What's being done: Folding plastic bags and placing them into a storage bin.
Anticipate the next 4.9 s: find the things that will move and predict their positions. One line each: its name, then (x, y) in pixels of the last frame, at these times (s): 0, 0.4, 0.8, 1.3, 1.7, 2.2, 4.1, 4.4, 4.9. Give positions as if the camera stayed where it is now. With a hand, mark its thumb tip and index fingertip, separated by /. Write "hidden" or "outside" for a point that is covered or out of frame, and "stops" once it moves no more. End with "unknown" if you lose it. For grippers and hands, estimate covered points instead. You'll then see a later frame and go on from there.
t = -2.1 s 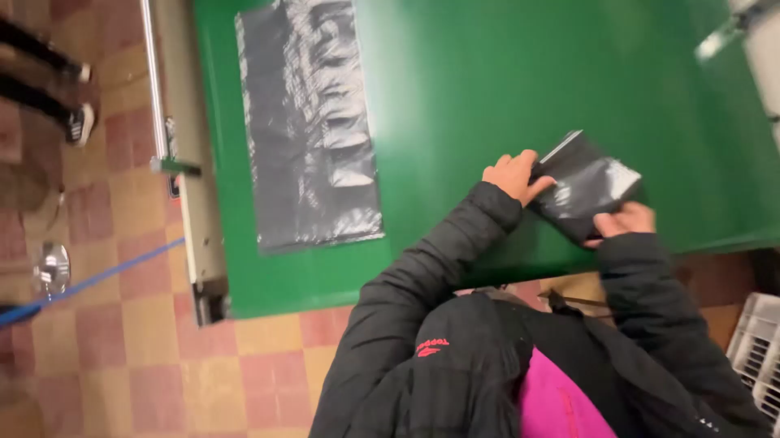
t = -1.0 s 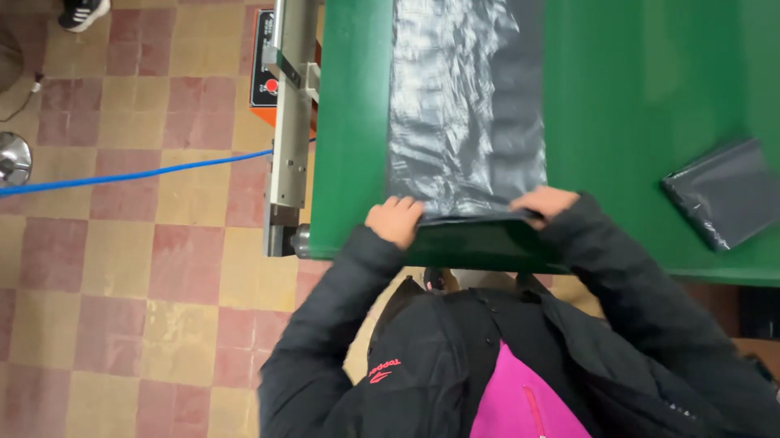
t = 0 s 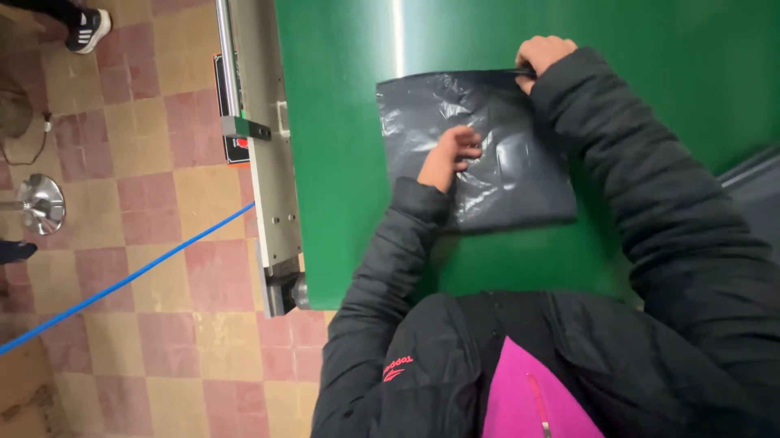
dark gray plastic bag: (756, 195) (756, 195) (756, 195) (756, 195) (756, 195) (716, 186) hidden hidden hidden
dark gray plastic bag: (478, 151) (472, 168) (487, 176) (497, 164) (595, 162) (685, 130) outside hidden hidden
left hand: (455, 139)/(465, 130) (359, 166)/(391, 150) (439, 236)/(436, 230) (472, 166)/(457, 165) (573, 180)/(563, 171) (686, 119)/(658, 109) (689, 204)/(692, 182) (708, 222)/(711, 202) (673, 238)/(686, 206)
right hand: (521, 83)/(528, 70) (540, 198)/(534, 192) (465, 250)/(447, 223) (520, 186)/(514, 174) (612, 169)/(650, 153) (720, 150)/outside outside unknown

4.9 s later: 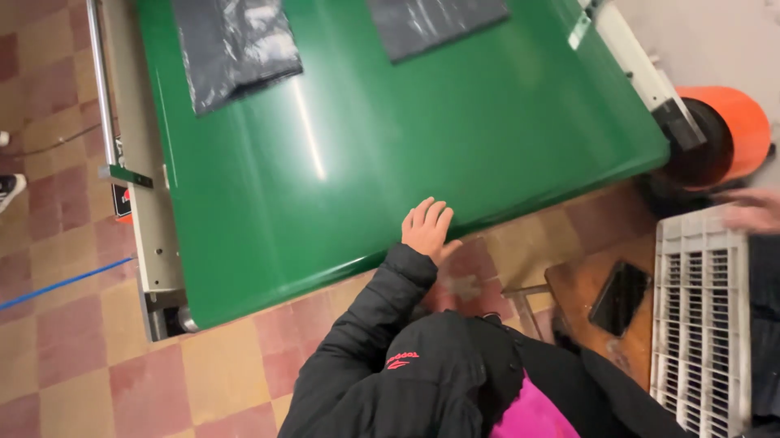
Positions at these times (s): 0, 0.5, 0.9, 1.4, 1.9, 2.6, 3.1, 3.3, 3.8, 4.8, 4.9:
dark gray plastic bag: (436, 19) (436, 19) (409, 96) (438, 105) (455, 99) (480, 116) (493, 150) (494, 167) (486, 164) stops
dark gray plastic bag: (238, 43) (238, 43) (238, 43) (238, 43) (238, 43) (238, 43) (238, 43) (238, 43) (238, 43) (279, 190) (299, 181)
left hand: (457, 240)/(448, 208) (476, 252)/(477, 200) (489, 244)/(498, 233) (388, 110)/(382, 107) (423, 123)/(418, 114) (435, 181)/(410, 157) (469, 162)/(469, 177) (468, 167)/(465, 167) (443, 225)/(425, 194) (260, 270)/(261, 262) (253, 201)/(252, 199)
right hand: (612, 170)/(599, 169) (572, 226)/(542, 231) (599, 247)/(611, 232) (501, 106)/(514, 88) (489, 109)/(493, 88) (536, 159)/(528, 153) (485, 221)/(467, 209) (516, 196)/(504, 198) (527, 187)/(568, 163) (405, 251)/(399, 242) (384, 189)/(386, 179)

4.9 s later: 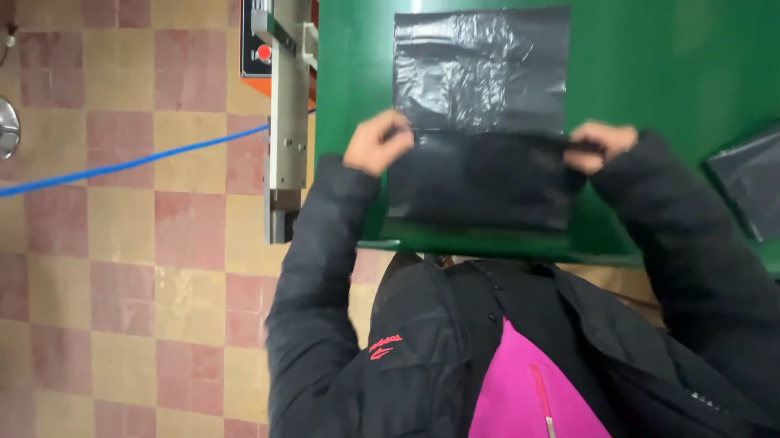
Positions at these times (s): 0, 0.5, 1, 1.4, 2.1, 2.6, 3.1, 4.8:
dark gray plastic bag: (750, 180) (750, 180) (750, 180) (750, 180) (750, 180) (750, 180) (663, 185) hidden
dark gray plastic bag: (480, 128) (474, 124) (450, 131) (463, 149) (498, 160) (596, 178) (675, 163) hidden
left hand: (411, 138)/(407, 132) (412, 62)/(399, 52) (356, 84)/(412, 84) (399, 197)/(392, 163) (475, 138)/(464, 140) (575, 159)/(575, 151) (674, 145)/(656, 136) (662, 239)/(678, 220)
right hand: (566, 159)/(572, 145) (524, 71)/(537, 40) (521, 120)/(509, 108) (515, 190)/(508, 176) (506, 188)/(502, 181) (598, 192)/(646, 191) (701, 180)/(746, 175) unknown

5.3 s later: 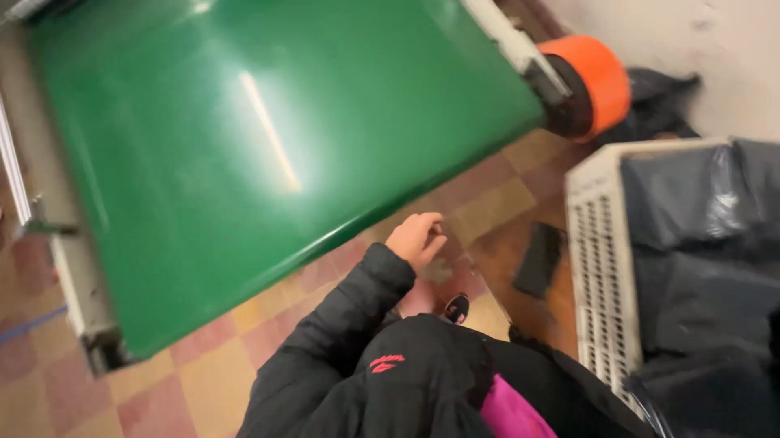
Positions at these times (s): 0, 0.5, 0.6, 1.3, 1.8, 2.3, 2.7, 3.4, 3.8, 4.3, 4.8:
dark gray plastic bag: (332, 13) (332, 13) (332, 13) (416, 154) (401, 169) (433, 164) (434, 168) (445, 168) (457, 181) (479, 184) (558, 165)
dark gray plastic bag: (249, 193) (249, 193) (249, 193) (249, 193) (249, 193) (249, 193) (249, 193) (249, 193) (249, 193) (249, 193) (270, 208)
left hand: (442, 240)/(439, 219) (443, 252)/(436, 227) (447, 261)/(441, 231) (454, 245)/(453, 232) (412, 210)/(408, 212) (377, 161)/(374, 163) (417, 176)/(408, 156) (409, 222)/(382, 189) (438, 236)/(440, 228) (437, 178)/(425, 176) (319, 303)/(296, 269)

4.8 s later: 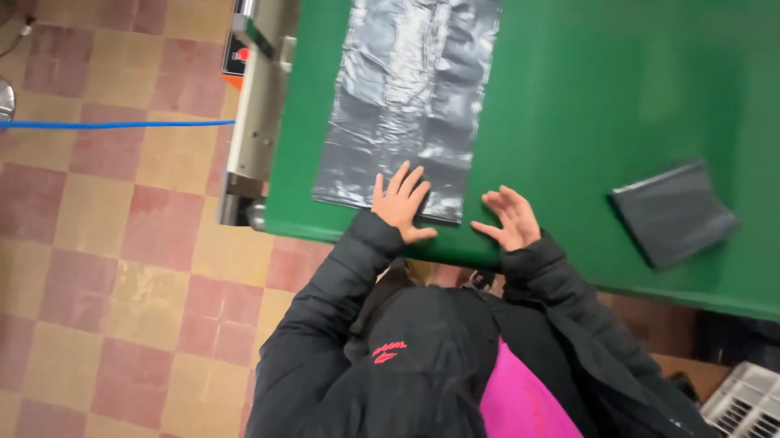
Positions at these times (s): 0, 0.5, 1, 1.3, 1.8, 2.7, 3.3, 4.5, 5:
dark gray plastic bag: (673, 215) (673, 215) (673, 215) (673, 215) (673, 215) (673, 215) (673, 215) (605, 197) hidden
dark gray plastic bag: (408, 97) (409, 92) (453, 86) (454, 73) (442, 72) (424, 125) (449, 123) (616, 181) (755, 263)
left hand: (436, 232)/(428, 184) (393, 214)/(395, 200) (388, 18)/(384, 11) outside (370, 19)/(415, 38) (395, 103)/(393, 125) (436, 93)/(431, 87) (635, 166)/(640, 152) (751, 235)/outside
right hand: (513, 222)/(506, 192) (448, 219)/(440, 204) (525, 55)/(533, 54) (502, 5)/outside (490, 31)/(490, 20) (405, 172)/(391, 160) (459, 145)/(462, 142) (661, 194)/(752, 179) outside

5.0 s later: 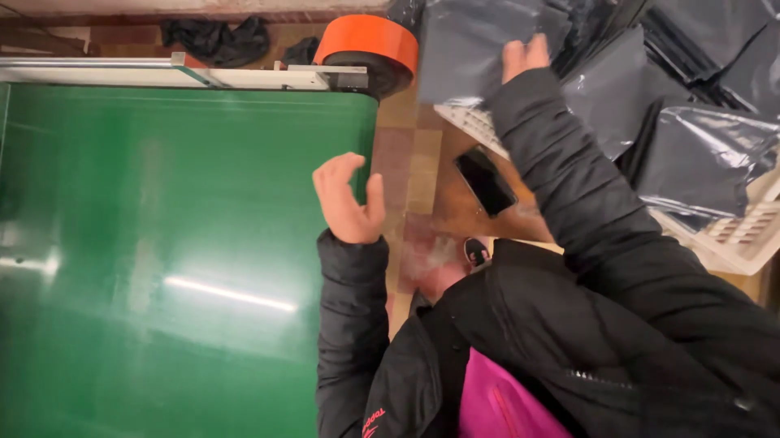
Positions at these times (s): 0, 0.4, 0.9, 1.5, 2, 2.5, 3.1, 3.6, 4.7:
dark gray plastic bag: (481, 55) (540, 25) outside hidden hidden hidden hidden hidden hidden
dark gray plastic bag: (48, 137) (48, 137) (48, 137) (48, 137) (48, 137) (253, 255) (285, 243) (291, 246) (298, 257)
left hand: (374, 174)/(356, 157) (374, 180)/(356, 166) (343, 222)/(329, 215) (353, 277)/(336, 274) (381, 274)/(342, 253) (393, 264)/(390, 251) (234, 267)/(235, 255) (288, 253)/(260, 248) (361, 279)/(357, 280)
right hand: (514, 45)/(530, 34) (560, 29)/(604, 6) (501, 21)/outside (478, 46)/(480, 35) (454, 127)/(454, 131) (455, 160)/(441, 157) (294, 166)/(279, 147) (310, 156)/(288, 131) (383, 256)/(354, 246)

